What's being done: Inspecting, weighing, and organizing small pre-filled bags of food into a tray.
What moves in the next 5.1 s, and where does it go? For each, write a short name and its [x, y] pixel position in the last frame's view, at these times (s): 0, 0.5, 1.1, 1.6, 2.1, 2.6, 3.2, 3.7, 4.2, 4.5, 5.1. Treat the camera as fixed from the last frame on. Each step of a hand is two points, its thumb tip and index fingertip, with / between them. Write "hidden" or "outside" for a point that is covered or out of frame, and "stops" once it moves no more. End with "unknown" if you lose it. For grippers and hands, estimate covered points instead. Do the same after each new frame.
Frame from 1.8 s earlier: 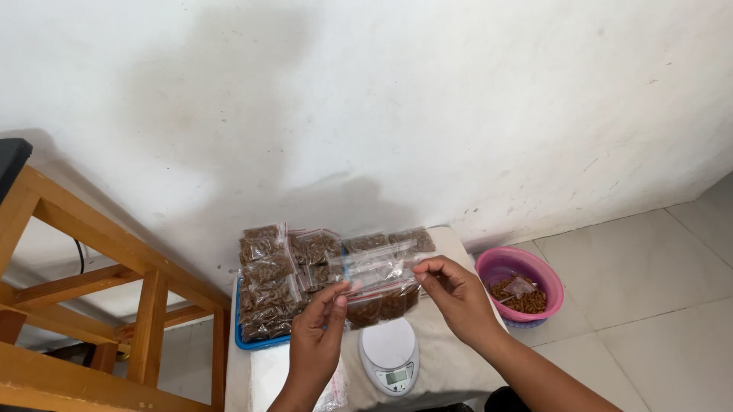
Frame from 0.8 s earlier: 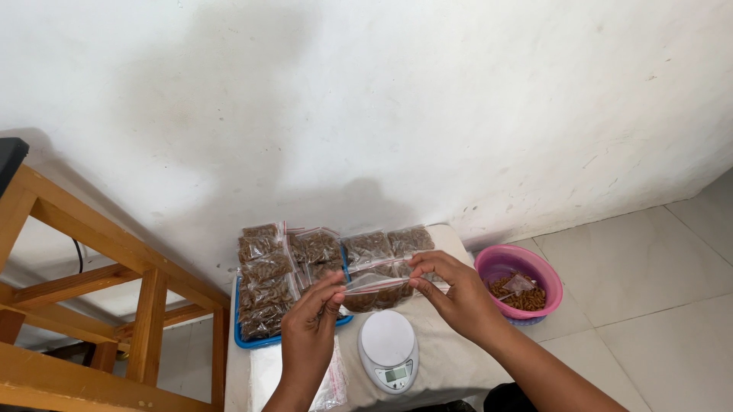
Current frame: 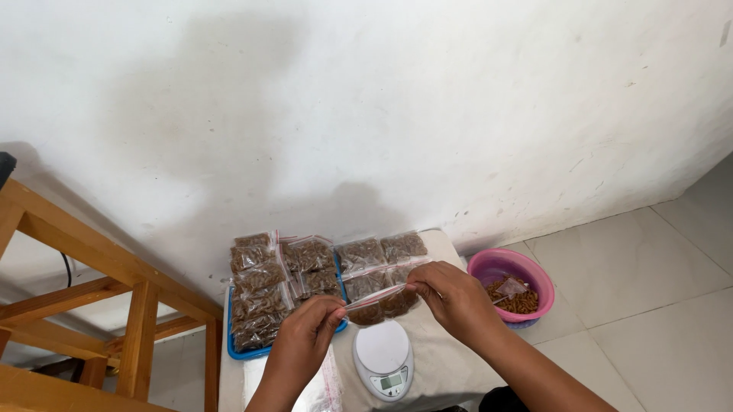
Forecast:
filled clear zip bag of brown food: [381, 304] [378, 338] [381, 356] [352, 292] [374, 297] [373, 307] [374, 310] [373, 306] [378, 298] [379, 258] [379, 277]
left hand: [342, 313]/[344, 310] [391, 361]/[375, 318] [384, 345]/[381, 347] [332, 300]/[342, 282] [345, 306]/[345, 288] [367, 323]/[358, 295] [361, 318]/[360, 315] [360, 313]/[354, 319] [360, 311]/[358, 300] [364, 273]/[356, 252] [359, 285]/[346, 267]
right hand: [412, 284]/[412, 284] [396, 323]/[390, 325] [379, 343]/[362, 336] [375, 318]/[373, 298] [393, 296]/[400, 303] [389, 315]/[381, 306] [391, 321]/[395, 312] [389, 314]/[398, 312] [395, 299]/[395, 292] [405, 268]/[407, 254] [398, 274]/[401, 263]

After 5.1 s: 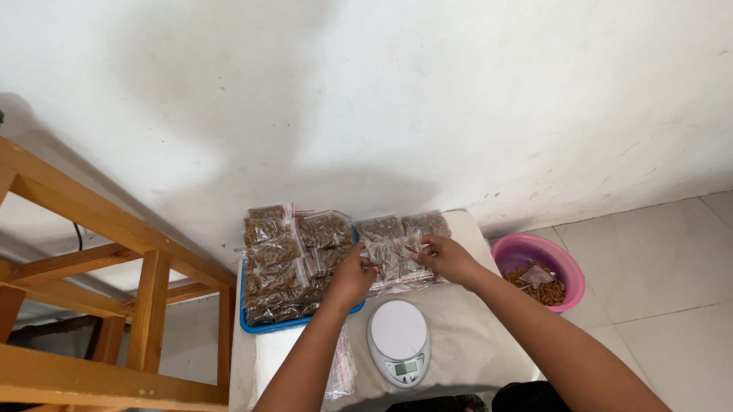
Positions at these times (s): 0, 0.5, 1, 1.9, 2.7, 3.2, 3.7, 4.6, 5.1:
left hand: [375, 267]/[362, 246] [367, 274]/[371, 263] [363, 274]/[367, 269] [225, 234]/[229, 234] [245, 288]/[241, 292] [234, 289]/[237, 294] [217, 279]/[222, 279] [296, 379]/[302, 346] [302, 356]/[302, 343]
right hand: [417, 257]/[420, 244] [412, 269]/[411, 253] [409, 270]/[409, 244] [400, 261]/[390, 251] [357, 265]/[357, 263] [352, 265]/[349, 263] [358, 268]/[352, 259] [423, 290]/[416, 275] [413, 297]/[407, 285]

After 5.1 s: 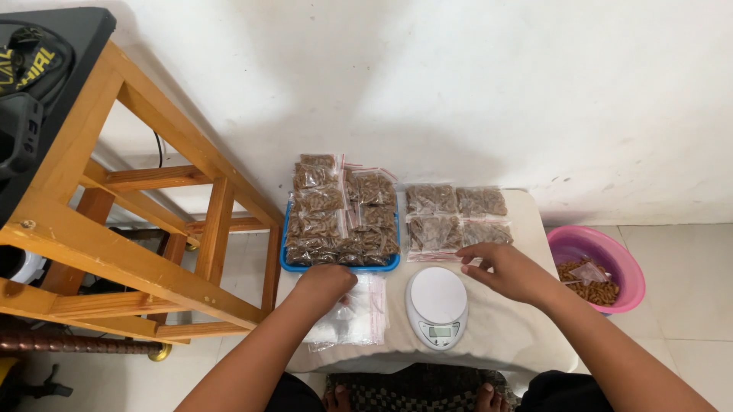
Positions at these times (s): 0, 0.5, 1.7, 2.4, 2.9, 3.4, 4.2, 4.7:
clear plastic zip bag: [347, 309] [411, 248] [428, 248] [422, 254] [419, 262] [424, 261] [334, 202] [254, 186]
left hand: [341, 303]/[343, 291] [409, 280]/[397, 261] [411, 279]/[411, 245] [370, 235]/[400, 234] [383, 248]/[428, 238] [380, 243]/[424, 231] [283, 197]/[331, 177] [205, 196]/[251, 168]
right hand: [466, 267]/[460, 255] [431, 272]/[427, 274] [446, 272]/[444, 276] [461, 262]/[454, 263] [453, 272]/[447, 271] [457, 265]/[451, 271] [428, 229]/[432, 199] [324, 201]/[347, 189]

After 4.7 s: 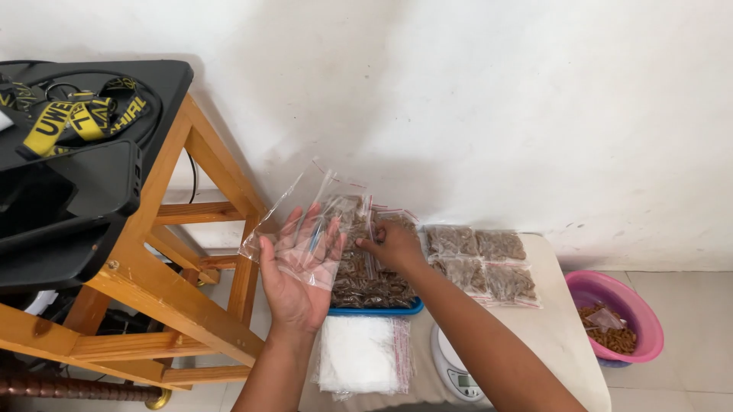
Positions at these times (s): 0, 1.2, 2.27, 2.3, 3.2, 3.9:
clear plastic zip bag: [300, 227] [312, 226] [466, 293] [469, 292] [482, 308] [497, 308]
small packet of brown food: [392, 231] [391, 234] [546, 264] [547, 263] [501, 316] [482, 321]
left hand: [258, 236]/[299, 209] [273, 236]/[310, 213] [421, 280]/[460, 274] [424, 282]/[462, 275] [450, 298]/[471, 288] [455, 301]/[460, 294]
right hand: [356, 241]/[376, 230] [366, 237]/[375, 238] [544, 270]/[535, 256] [549, 270]/[538, 255] [523, 310]/[511, 306] [515, 329]/[492, 299]

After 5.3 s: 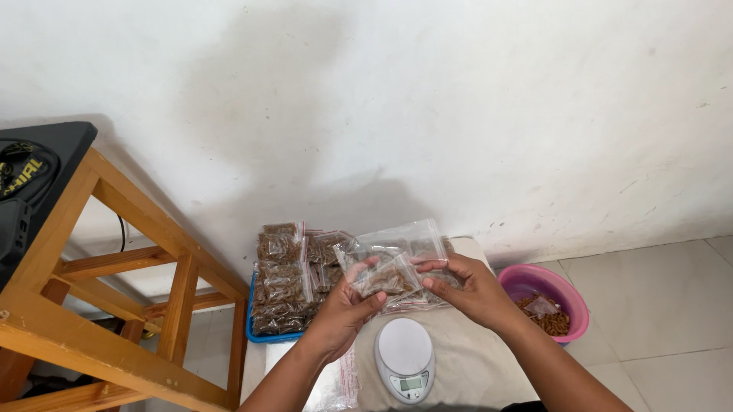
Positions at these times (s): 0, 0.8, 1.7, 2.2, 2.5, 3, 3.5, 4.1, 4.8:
clear plastic zip bag: [392, 263] [391, 278] [394, 283] [391, 277] [392, 278] [397, 285] [394, 277] [396, 278] [341, 247]
small packet of brown food: [386, 280] [379, 308] [381, 313] [378, 309] [379, 307] [382, 312] [383, 309] [382, 309] [341, 288]
left hand: [385, 295]/[379, 258] [388, 325]/[383, 289] [378, 316]/[382, 293] [385, 326]/[379, 293] [384, 322]/[383, 291] [381, 321]/[384, 300] [382, 320]/[381, 296] [382, 319]/[382, 294] [330, 284]/[335, 265]
right hand: [425, 281]/[417, 274] [415, 307]/[406, 298] [414, 312]/[406, 305] [415, 307]/[405, 304] [414, 305]/[405, 301] [416, 308]/[407, 304] [417, 307]/[407, 299] [418, 307]/[407, 298] [438, 273]/[422, 262]

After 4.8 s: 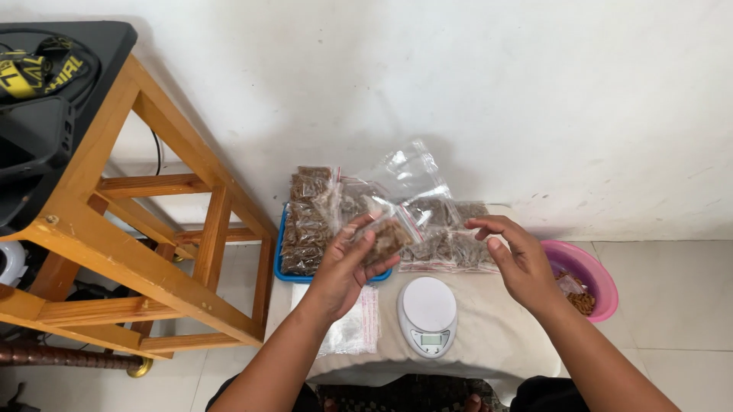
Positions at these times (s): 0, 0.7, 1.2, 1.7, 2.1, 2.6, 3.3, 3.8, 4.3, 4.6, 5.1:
clear plastic zip bag: [386, 197] [271, 159] [275, 159] [311, 172] [373, 199] [415, 231] [432, 252] [446, 266] [446, 276] [446, 277] [438, 278]
small packet of brown food: [381, 239] [289, 197] [295, 195] [324, 206] [374, 236] [413, 268] [422, 282] [428, 289] [428, 293] [426, 295] [422, 294]
small packet of brown food: hidden [359, 231] [359, 226] [418, 215] [485, 231] [514, 228] [505, 244] [476, 255] [463, 267] [458, 274] [446, 283]
left hand: [371, 233]/[376, 215] [246, 196]/[276, 181] [249, 197]/[278, 181] [282, 204]/[309, 189] [339, 224]/[365, 212] [377, 247]/[411, 242] [392, 253]/[424, 254] [400, 261]/[430, 259] [406, 266]/[436, 262] [423, 284]/[431, 264] [441, 305]/[442, 269]
right hand: [490, 237]/[471, 223] [356, 239]/[362, 229] [350, 223]/[354, 226] [447, 203]/[439, 204] [484, 235]/[505, 202] [505, 240]/[536, 188] [518, 237]/[520, 222] [485, 261]/[482, 242] [474, 277]/[463, 246] [467, 283]/[471, 266] [460, 280]/[445, 270]

